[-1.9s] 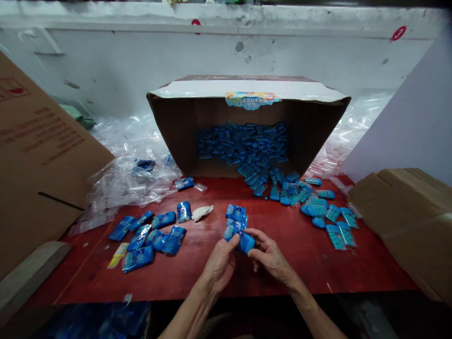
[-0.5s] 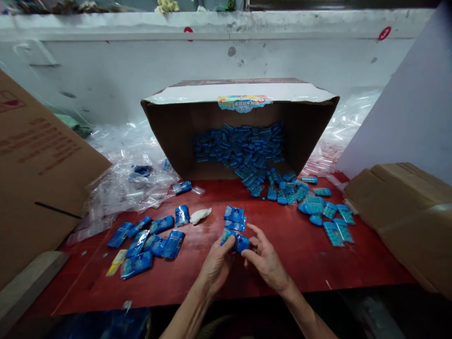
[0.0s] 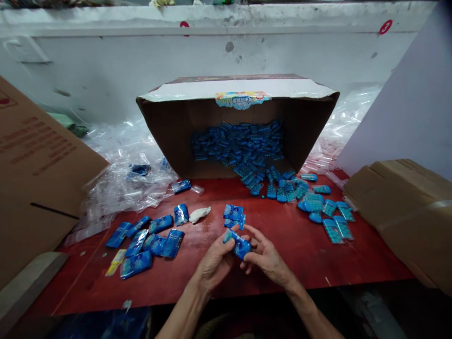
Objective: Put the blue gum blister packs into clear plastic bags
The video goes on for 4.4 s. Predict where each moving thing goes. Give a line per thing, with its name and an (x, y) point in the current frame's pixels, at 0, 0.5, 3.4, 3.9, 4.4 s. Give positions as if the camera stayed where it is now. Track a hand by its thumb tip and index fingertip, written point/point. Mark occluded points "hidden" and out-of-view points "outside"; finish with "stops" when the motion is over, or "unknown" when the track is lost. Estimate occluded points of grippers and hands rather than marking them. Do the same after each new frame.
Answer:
right hand: (244, 258)/(244, 226) (245, 263)/(241, 229) (258, 194)/(256, 196) (324, 196)/(320, 194) (361, 217)/(352, 214)

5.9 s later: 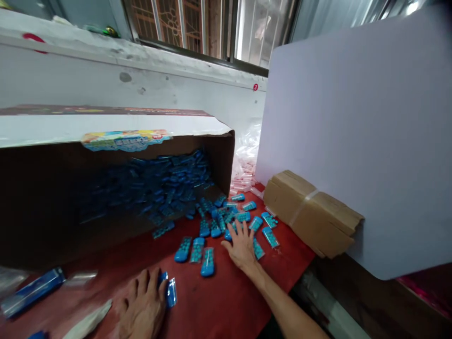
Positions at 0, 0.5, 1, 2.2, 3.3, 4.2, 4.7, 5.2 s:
blue printed plastic bag: hidden hidden hidden (137, 310) (149, 318) (155, 317) (151, 324) (145, 338)
blue gum blister pack: (208, 262) (208, 262) (208, 262) (208, 262) (208, 262) (200, 281) (181, 310) (179, 319)
bunch of blue gum blister packs: (237, 229) (233, 229) (231, 230) (222, 239) stops
right hand: (224, 242)/(229, 224) (241, 238)/(244, 226) (238, 234)/(243, 224) (145, 317)/(139, 314) (159, 309)/(162, 320) (190, 289)/(194, 274) (169, 331)/(164, 306) outside/(163, 321)

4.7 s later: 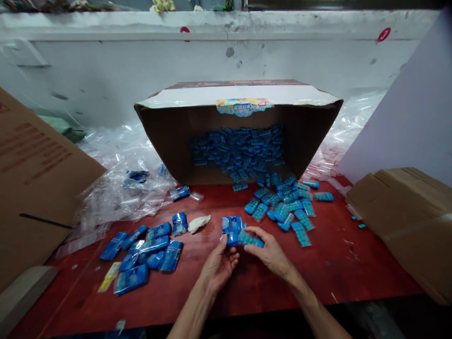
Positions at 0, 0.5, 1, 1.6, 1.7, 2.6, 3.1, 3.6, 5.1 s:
blue printed plastic bag: (234, 236) (231, 242) (229, 241) (228, 241) (229, 241) (231, 247) (232, 246) (238, 250) (234, 244)
blue gum blister pack: (251, 240) (250, 245) (250, 245) (243, 247) (243, 248) (244, 252) (245, 253) (245, 254) (241, 248)
left hand: (229, 236)/(231, 243) (228, 237)/(232, 242) (228, 237)/(231, 237) (232, 243)/(235, 243) (233, 243)/(236, 244) (237, 243)/(237, 242) (231, 241)/(234, 248) (239, 249)/(243, 250) (236, 248)/(243, 245)
right hand: (248, 247)/(244, 231) (248, 251)/(244, 239) (247, 250)/(242, 237) (245, 249)/(240, 239) (247, 252)/(241, 239) (245, 253)/(248, 247) (252, 254)/(252, 249) (247, 262)/(249, 253) (245, 259)/(242, 236)

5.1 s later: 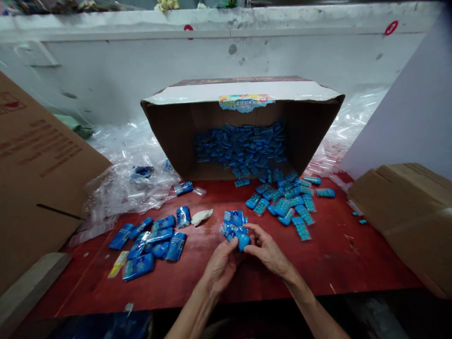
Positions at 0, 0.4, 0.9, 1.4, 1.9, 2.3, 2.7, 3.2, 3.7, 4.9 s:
blue printed plastic bag: (234, 234) (237, 237) (238, 238) (239, 243) (245, 249) (242, 246) (238, 248) (230, 249) (154, 240) hidden
blue gum blister pack: (242, 239) (243, 242) (242, 241) (242, 245) (246, 250) (243, 247) (239, 249) (231, 249) (154, 240) hidden
blue printed plastic bag: hidden hidden hidden hidden hidden hidden hidden hidden (235, 220) (241, 231)
left hand: (237, 238)/(243, 236) (243, 243)/(248, 242) (246, 243)/(252, 242) (241, 241)/(246, 240) (247, 251)/(251, 250) (245, 246)/(247, 244) (239, 248)/(244, 248) (232, 247)/(237, 247) (175, 240)/(169, 230) (246, 230)/(242, 240)
right hand: (246, 249)/(243, 228) (247, 254)/(242, 233) (249, 245)/(247, 239) (250, 253)/(248, 234) (254, 262)/(249, 233) (251, 255)/(246, 240) (248, 259)/(245, 239) (239, 261)/(235, 243) (236, 217)/(235, 218) (249, 232)/(246, 238)

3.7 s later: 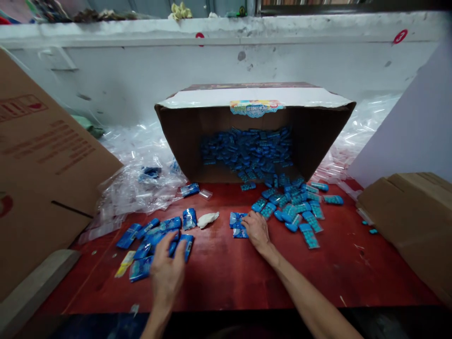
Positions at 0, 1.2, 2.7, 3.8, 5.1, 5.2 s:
blue printed plastic bag: (240, 223) (247, 235) (249, 239) (240, 239) (247, 252) (248, 260)
blue gum blister pack: hidden hidden (273, 237) (254, 245) (248, 253) (248, 260)
left hand: (182, 242)/(176, 231) (253, 235)/(249, 245) (244, 241)/(246, 249) (242, 238)/(246, 240) (248, 253)/(255, 256) (251, 260)/(257, 263)
right hand: (242, 221)/(240, 222) (255, 236)/(252, 243) (276, 243)/(280, 227) (257, 256)/(264, 245) (262, 258)/(251, 243) (261, 253)/(254, 237)

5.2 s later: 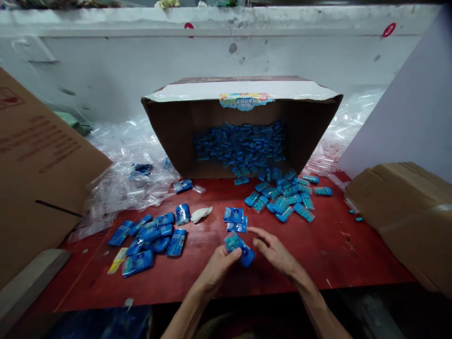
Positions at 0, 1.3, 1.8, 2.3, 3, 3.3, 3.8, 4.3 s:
blue printed plastic bag: (239, 250) (222, 253) (163, 238) stops
blue gum blister pack: (239, 250) (222, 253) (163, 238) stops
blue printed plastic bag: (234, 216) (234, 216) (232, 213) (233, 221) (234, 224) stops
blue gum blister pack: hidden (259, 202) (259, 202) (259, 202) (259, 202) (259, 202) (259, 202) (252, 213)
left hand: (242, 250)/(248, 252) (221, 244)/(221, 240) (194, 237)/(192, 228) (233, 236)/(234, 225) (236, 226)/(235, 232) (240, 223)/(239, 230) (231, 222)/(232, 229) (226, 226)/(229, 234)
right hand: (252, 243)/(245, 229) (236, 243)/(230, 229) (238, 216)/(237, 216) (239, 225)/(237, 226) (241, 219)/(242, 224) (247, 220)/(248, 229) (245, 229)/(241, 229) (255, 216)/(254, 210)

